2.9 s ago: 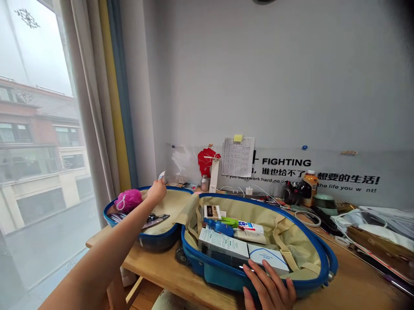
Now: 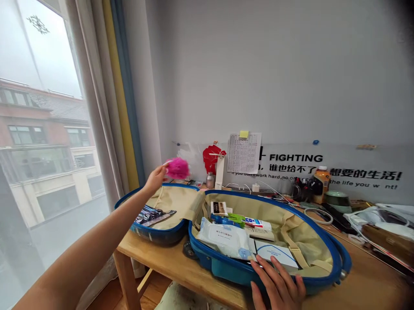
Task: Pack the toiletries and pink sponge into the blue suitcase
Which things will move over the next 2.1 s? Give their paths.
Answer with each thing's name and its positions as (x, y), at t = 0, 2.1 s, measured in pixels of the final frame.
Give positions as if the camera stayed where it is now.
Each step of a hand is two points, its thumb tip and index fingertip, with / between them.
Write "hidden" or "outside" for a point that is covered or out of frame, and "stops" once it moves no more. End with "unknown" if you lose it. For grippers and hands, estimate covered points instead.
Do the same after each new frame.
pink mesh bath pouf: (178, 169) (283, 233)
bundle of toothbrush packs and round pink sponge: (151, 215) (143, 210)
left hand: (167, 165)/(170, 164) (160, 219)/(158, 214)

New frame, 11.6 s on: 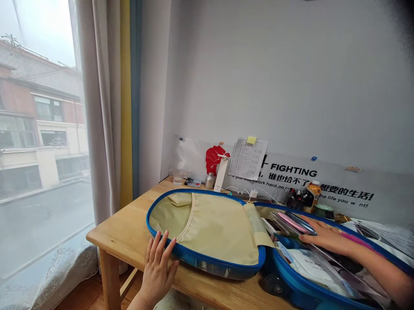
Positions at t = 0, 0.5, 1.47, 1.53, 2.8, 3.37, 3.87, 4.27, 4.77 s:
white wet wipes pack: (313, 268) (313, 268) (313, 268) (313, 268) (313, 268) (305, 259) (228, 218) (191, 198) (178, 205)
bundle of toothbrush packs and round pink sponge: (294, 223) (250, 199) (187, 232) stops
right hand: (299, 232)/(299, 215) (257, 215)/(252, 191) (184, 242)/(181, 216) (186, 238)/(182, 217) (338, 288)/(306, 252) (323, 283)/(292, 248) unknown

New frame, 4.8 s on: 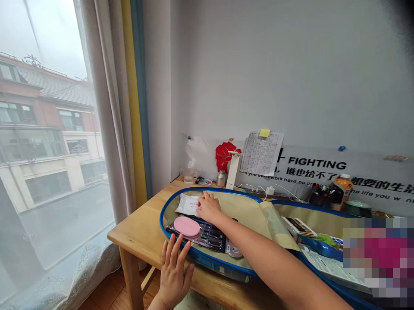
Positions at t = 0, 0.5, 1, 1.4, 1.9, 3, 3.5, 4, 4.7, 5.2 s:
small pack of cotton swabs: (299, 226) (299, 226) (296, 224) (287, 222) (243, 196) (192, 207) stops
white wet wipes pack: (190, 205) (195, 207) (206, 209) stops
small blue bottle: (322, 249) (322, 249) (322, 249) hidden hidden hidden (324, 248) (322, 234) (225, 216) (230, 217)
right hand: (194, 210)/(197, 204) (197, 211)/(198, 205) (282, 213)/(284, 211) (280, 221)/(282, 218) (243, 202)/(243, 190) (238, 198)/(237, 195) (347, 251)/(326, 237) (325, 240)/(315, 229) (224, 218)/(225, 213) unknown

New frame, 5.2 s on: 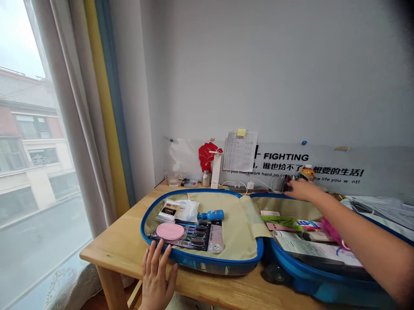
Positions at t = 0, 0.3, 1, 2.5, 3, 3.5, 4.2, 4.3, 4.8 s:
pink mesh bath pouf: (331, 230) (285, 212) (228, 191) (161, 209) stops
long white box with printed text: (300, 246) (300, 246) (300, 246) (300, 246) (298, 245) (295, 245) (217, 189) (202, 187) (180, 196)
left hand: (170, 260)/(169, 247) (171, 260)/(169, 246) (171, 261)/(169, 245) (172, 260)/(169, 245) (172, 250)/(168, 231) (170, 243)/(171, 229) stops

